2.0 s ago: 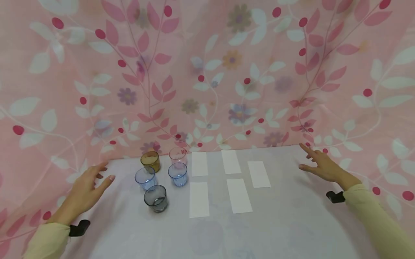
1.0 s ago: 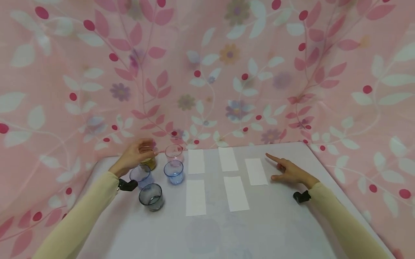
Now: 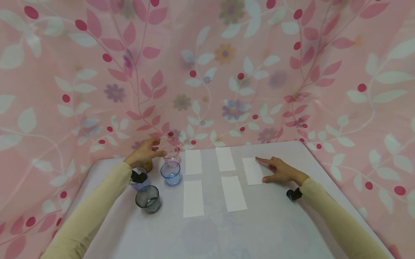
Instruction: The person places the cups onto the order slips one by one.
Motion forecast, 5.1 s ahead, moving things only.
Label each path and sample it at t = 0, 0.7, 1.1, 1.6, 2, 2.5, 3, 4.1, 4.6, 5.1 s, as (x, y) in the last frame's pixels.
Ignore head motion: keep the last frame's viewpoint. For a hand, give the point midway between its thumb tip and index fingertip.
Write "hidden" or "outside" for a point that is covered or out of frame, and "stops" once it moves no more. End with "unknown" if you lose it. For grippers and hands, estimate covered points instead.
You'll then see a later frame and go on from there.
clear pink glass cup: (171, 155) (171, 155) (171, 155) (172, 154) (172, 154) (171, 154) (171, 152) (174, 142) (183, 141) (198, 146)
left hand: (161, 146) (168, 149) (170, 152) (170, 153) (170, 153) (170, 153) (170, 152) (173, 138) (181, 137) (197, 142)

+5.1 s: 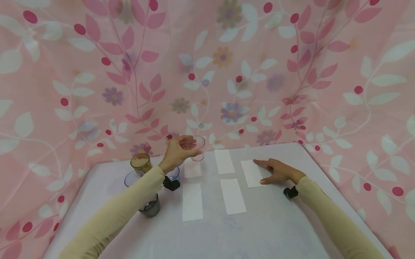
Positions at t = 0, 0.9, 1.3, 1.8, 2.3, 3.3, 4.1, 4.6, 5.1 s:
clear pink glass cup: (196, 148) (227, 158) (238, 162) (244, 164) (247, 166) (255, 165) stops
left hand: (196, 144) (228, 154) (239, 159) (245, 161) (248, 162) (256, 162) (256, 163) stops

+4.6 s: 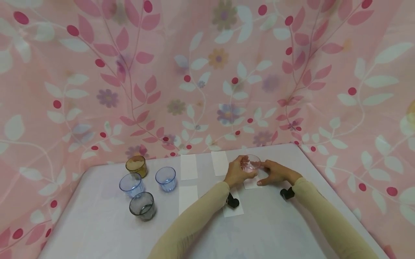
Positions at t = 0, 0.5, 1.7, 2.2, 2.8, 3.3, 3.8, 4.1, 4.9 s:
left hand: (252, 166) (252, 167) (232, 162) (189, 161) (165, 171) (166, 177) stops
right hand: (255, 175) (255, 176) (258, 176) (262, 175) (267, 182) (266, 172) (252, 157) (240, 156) (228, 162)

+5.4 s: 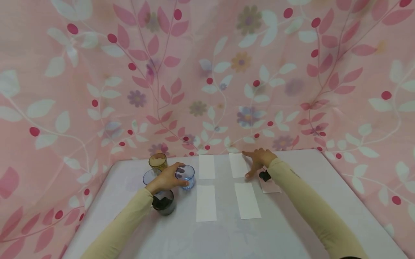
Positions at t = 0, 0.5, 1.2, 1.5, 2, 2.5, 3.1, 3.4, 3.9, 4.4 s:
clear blue glass cup: (186, 177) (187, 177) (187, 177) (187, 177) (187, 177) (189, 172) (205, 163) (214, 160) (224, 157) (230, 156)
left hand: (185, 175) (185, 175) (185, 175) (186, 175) (186, 174) (188, 169) (203, 160) (213, 157) (222, 154) (228, 153)

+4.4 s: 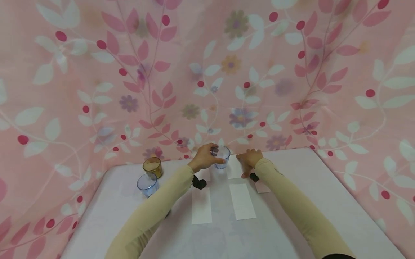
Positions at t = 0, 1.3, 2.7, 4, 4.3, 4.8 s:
clear blue glass cup: (220, 157) (230, 158) stops
left hand: (221, 154) (231, 155) (233, 154) (204, 146) (185, 163) (163, 186)
right hand: (239, 167) (239, 167) (243, 169) (260, 158) (263, 170) (262, 190)

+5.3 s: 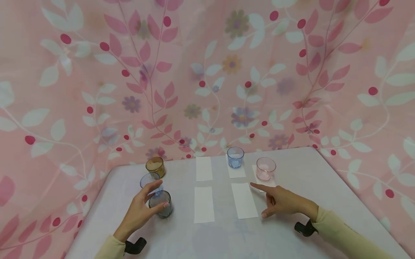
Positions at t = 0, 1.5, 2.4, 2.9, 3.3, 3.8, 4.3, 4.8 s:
dark gray glass cup: (161, 204) (160, 203) (162, 204) (172, 201) (187, 197) (207, 189) (231, 185) (241, 188)
left hand: (163, 193) (161, 201) (164, 203) (173, 200) (188, 196) (210, 189) (234, 185) (244, 188)

